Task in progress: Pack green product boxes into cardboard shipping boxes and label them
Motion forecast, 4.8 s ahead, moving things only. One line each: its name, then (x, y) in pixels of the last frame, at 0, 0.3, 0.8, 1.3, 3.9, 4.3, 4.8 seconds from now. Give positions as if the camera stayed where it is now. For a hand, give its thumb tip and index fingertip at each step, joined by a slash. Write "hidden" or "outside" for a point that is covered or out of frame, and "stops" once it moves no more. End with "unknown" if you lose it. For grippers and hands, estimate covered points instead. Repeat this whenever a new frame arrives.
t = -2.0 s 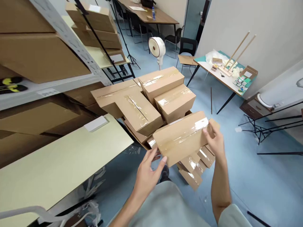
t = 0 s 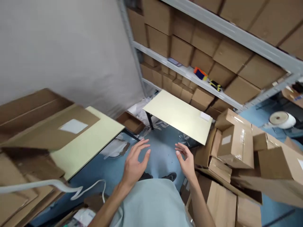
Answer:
left hand: (148, 150)/(149, 146) (67, 157)/(71, 157) outside outside outside outside outside
right hand: (176, 151)/(176, 144) (119, 138)/(125, 131) (1, 149)/(12, 144) outside outside outside outside

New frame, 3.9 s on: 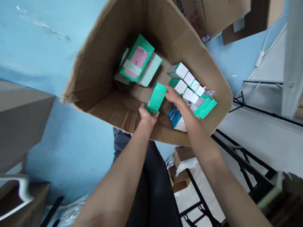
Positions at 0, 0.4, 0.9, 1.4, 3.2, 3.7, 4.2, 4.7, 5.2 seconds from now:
green product box with pink picture: (157, 98) (168, 119) outside outside outside outside outside outside outside
left hand: (142, 104)/(149, 103) (136, 137)/(147, 132) unknown
right hand: (165, 92)/(160, 85) (211, 172)/(202, 132) unknown

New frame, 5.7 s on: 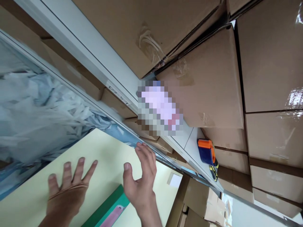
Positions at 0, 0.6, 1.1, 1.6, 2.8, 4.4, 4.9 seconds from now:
green product box with pink picture: (108, 211) (108, 211) (119, 196) (125, 195) (135, 196) (136, 195) (129, 210)
right hand: (122, 168)/(133, 148) (137, 190)/(142, 174) (132, 193)/(135, 185) (149, 190)/(148, 183) (156, 205)/(161, 186) (155, 203)/(159, 182) (157, 215)/(160, 189)

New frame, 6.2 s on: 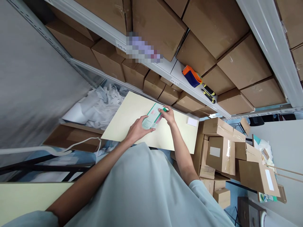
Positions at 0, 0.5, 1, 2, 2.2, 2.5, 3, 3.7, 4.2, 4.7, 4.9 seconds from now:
green product box with pink picture: (154, 117) (152, 119) (149, 118) (143, 125) (143, 126) (150, 119) (155, 120) (135, 109) (127, 106) (130, 105) (130, 105)
left hand: (154, 129)/(148, 118) (148, 127)/(146, 120) (150, 128)/(143, 119) unknown

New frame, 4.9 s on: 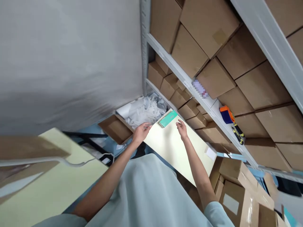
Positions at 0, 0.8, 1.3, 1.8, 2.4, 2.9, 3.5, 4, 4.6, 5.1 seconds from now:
foldable unlabelled cardboard shipping box: hidden hidden hidden hidden hidden hidden (11, 206) (173, 168) (189, 149) (193, 153)
left hand: (151, 126)/(150, 125) outside unknown
right hand: (176, 122)/(177, 120) (69, 204)/(76, 182) unknown

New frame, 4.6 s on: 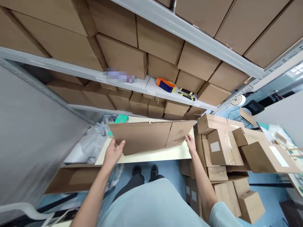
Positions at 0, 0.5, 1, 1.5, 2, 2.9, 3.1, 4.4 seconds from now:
foldable unlabelled cardboard shipping box: (151, 136) (158, 136) (164, 135) (162, 137) (161, 127) (161, 125) (161, 125) (156, 127)
left hand: (124, 140)/(122, 136) (131, 137)/(132, 128) unknown
right hand: (184, 135)/(184, 135) (192, 139)/(189, 137) (184, 134)/(181, 139) (187, 140)/(188, 148) (185, 128)/(184, 131) (171, 128)/(171, 131) (169, 131)/(171, 133) (175, 125)/(173, 120)

